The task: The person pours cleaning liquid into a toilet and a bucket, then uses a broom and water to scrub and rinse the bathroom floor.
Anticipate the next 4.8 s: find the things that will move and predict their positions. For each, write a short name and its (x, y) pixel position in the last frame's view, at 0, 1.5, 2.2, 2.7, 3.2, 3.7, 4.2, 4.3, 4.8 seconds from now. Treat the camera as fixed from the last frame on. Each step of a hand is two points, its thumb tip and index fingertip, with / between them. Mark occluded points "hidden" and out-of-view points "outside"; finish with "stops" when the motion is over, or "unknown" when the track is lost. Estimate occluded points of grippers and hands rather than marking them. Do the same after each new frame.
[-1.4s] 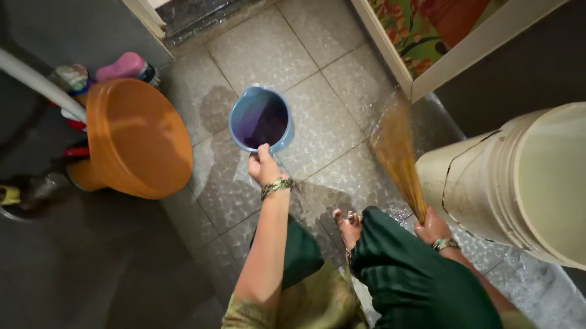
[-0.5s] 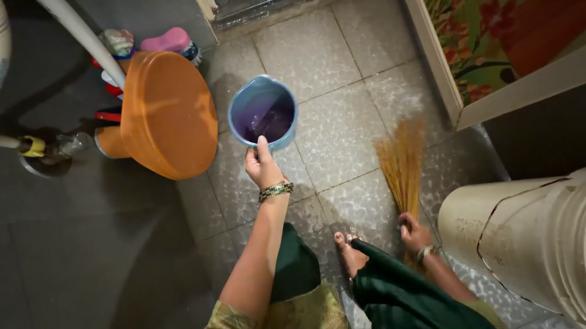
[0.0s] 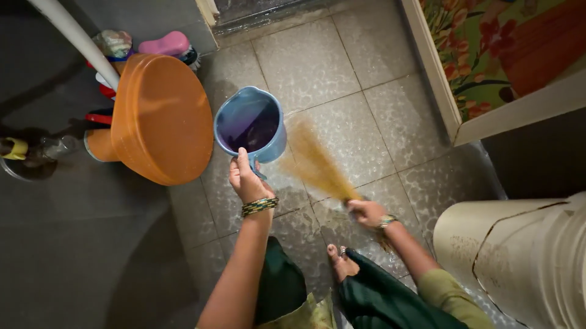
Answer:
blue and purple plastic mug: (250, 125) (243, 153) outside (559, 251) (506, 253) outside outside outside (383, 225)
straw stick hand broom: (325, 174) (393, 124) (444, 238) stops
left hand: (240, 149)/(248, 150) (222, 176)/(225, 178) outside (430, 308)/(453, 285) (355, 321)/(357, 303) (556, 242)/(528, 213) outside/(568, 196) (498, 180)/(480, 191) (362, 190)/(350, 189)
right hand: (358, 215)/(348, 208) (383, 142)/(382, 138) (473, 297)/(476, 293) outside (507, 266)/(506, 252) outside outside outside (404, 263)/(398, 257)

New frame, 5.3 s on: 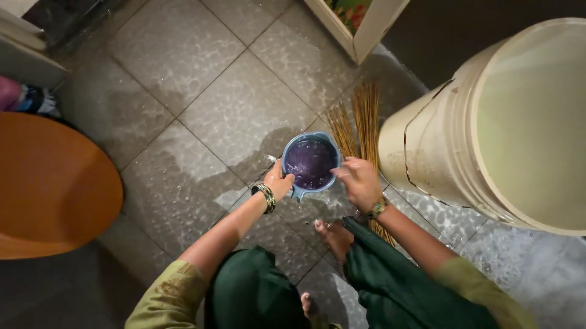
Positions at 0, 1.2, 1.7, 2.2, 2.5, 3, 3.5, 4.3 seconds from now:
blue and purple plastic mug: (311, 164) (315, 173) (234, 159) (211, 181) (205, 178) stops
straw stick hand broom: (363, 151) (353, 156) (346, 88) (381, 68) (345, 78) (293, 110) stops
left hand: (293, 177)/(284, 162) (298, 156)/(289, 136) (209, 175)/(201, 153) (199, 201)/(183, 188) (175, 171)/(145, 163) (292, 157)/(277, 141) (292, 137)/(287, 129) (266, 139)/(266, 136)
right hand: (343, 178)/(337, 171) (325, 130)/(318, 127) (339, 143)/(346, 124) (334, 121)/(338, 122) (318, 128)/(323, 125) (389, 199)/(393, 189) (366, 179)/(371, 179) (305, 148)/(311, 150)

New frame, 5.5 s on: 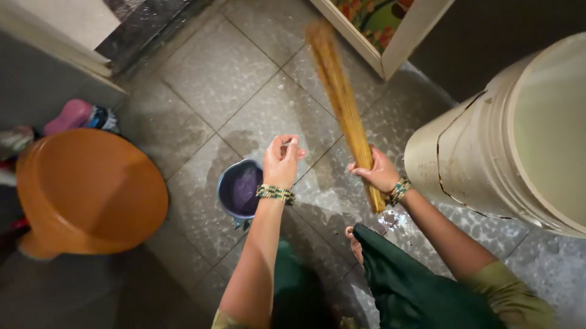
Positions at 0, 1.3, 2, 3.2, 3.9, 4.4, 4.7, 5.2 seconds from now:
straw stick hand broom: (347, 117) (361, 139) (313, 137) stops
left hand: (294, 140)/(296, 140) (234, 155)/(238, 152) (246, 156)/(243, 150) (238, 157)/(237, 152) (243, 157)/(243, 152) (249, 158)/(247, 153) (243, 158)/(240, 153) (240, 153)/(239, 150)
right hand: (355, 171)/(361, 146) (371, 182)/(369, 180) (340, 140)/(344, 139) (342, 168)/(344, 164) (354, 164)/(360, 162) (340, 164)/(350, 157) (347, 183)/(357, 165) (353, 187)/(341, 177)

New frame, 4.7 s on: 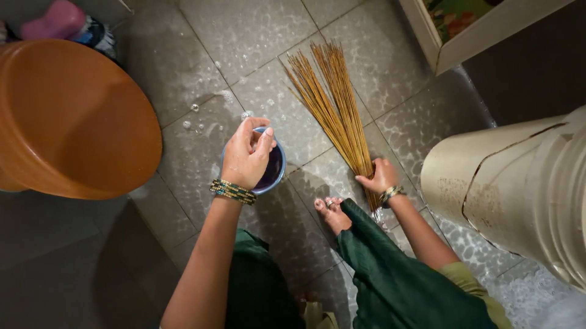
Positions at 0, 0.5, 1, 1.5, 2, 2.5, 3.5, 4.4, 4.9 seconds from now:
blue and purple plastic mug: (262, 164) (262, 164) (262, 164) (262, 164) (262, 164) (262, 164) (262, 164) (262, 164) (231, 131)
straw stick hand broom: (342, 123) (357, 127) (342, 125) (342, 77) (366, 39) (374, 20) outside (355, 78) (314, 132)
left hand: (270, 132)/(266, 125) (267, 126)/(265, 121) (271, 149)/(235, 103) (282, 183)/(251, 119) (267, 181)/(258, 119) (254, 151)/(235, 95) (254, 144)/(233, 89) (228, 162)/(185, 133) (205, 149)/(198, 141)
right hand: (359, 178)/(375, 162) (370, 186)/(361, 173) (367, 176)/(361, 171) (357, 133)/(354, 129) (364, 90)/(364, 87) (374, 68)/(371, 63) (334, 26)/(333, 22) (369, 125)/(380, 109) (355, 167)/(354, 155)

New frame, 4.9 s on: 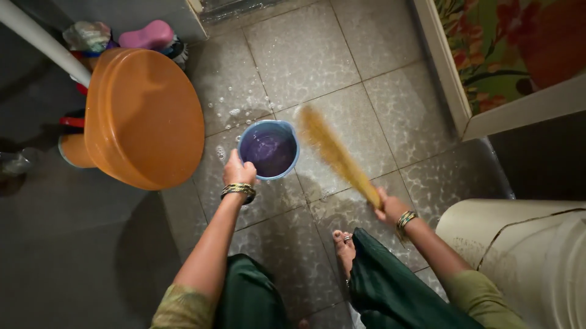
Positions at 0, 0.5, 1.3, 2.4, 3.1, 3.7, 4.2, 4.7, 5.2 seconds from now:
blue and purple plastic mug: (269, 150) (239, 159) (218, 163) (224, 175) (256, 156) (257, 157) (241, 176) (216, 222) (203, 277)
straw stick hand broom: (346, 166) (357, 137) (295, 232) (306, 128) (333, 154) (311, 185) (367, 116) (348, 114) (280, 103)
left hand: (246, 162)/(240, 153) (205, 181)/(203, 168) (187, 192)/(183, 176) (194, 192)/(188, 179) (232, 171)/(228, 156) (232, 173)/(226, 159) (212, 185)/(205, 173) (178, 237)/(167, 225) (158, 306)/(146, 300)
right hand: (375, 207)/(375, 195) (388, 184)/(391, 168) (355, 229)/(345, 217) (331, 154)/(330, 150) (361, 193)/(359, 187) (339, 213)/(341, 207) (368, 138)/(374, 148) (377, 136)/(373, 138) (300, 117)/(305, 113)

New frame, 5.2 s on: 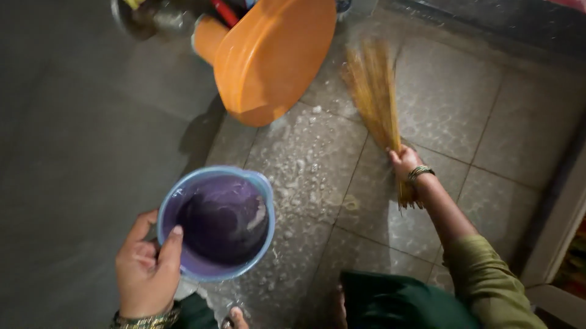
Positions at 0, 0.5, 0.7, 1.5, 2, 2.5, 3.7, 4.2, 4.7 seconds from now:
blue and purple plastic mug: (217, 223) (217, 190) (211, 194) (166, 204) (182, 196) (210, 199) (226, 200) (225, 230) (224, 250)
straw stick hand broom: (383, 123) (287, 252) (344, 232) (315, 203) (272, 291) (316, 260) (323, 224) (469, 147) (463, 296)
left hand: (180, 231)/(173, 216) (175, 203)/(171, 185) (164, 206)/(159, 190) (119, 219)/(110, 202) (134, 209)/(126, 192) (162, 211)/(159, 190) (185, 209)/(178, 183) unknown
right hand: (390, 151)/(395, 150) (337, 282)/(337, 270) (380, 272)/(373, 258) (327, 223)/(327, 212) (330, 300)/(323, 281) (365, 282)/(365, 274) (363, 263)/(354, 250) (455, 186)/(453, 179) (434, 297)/(435, 296)

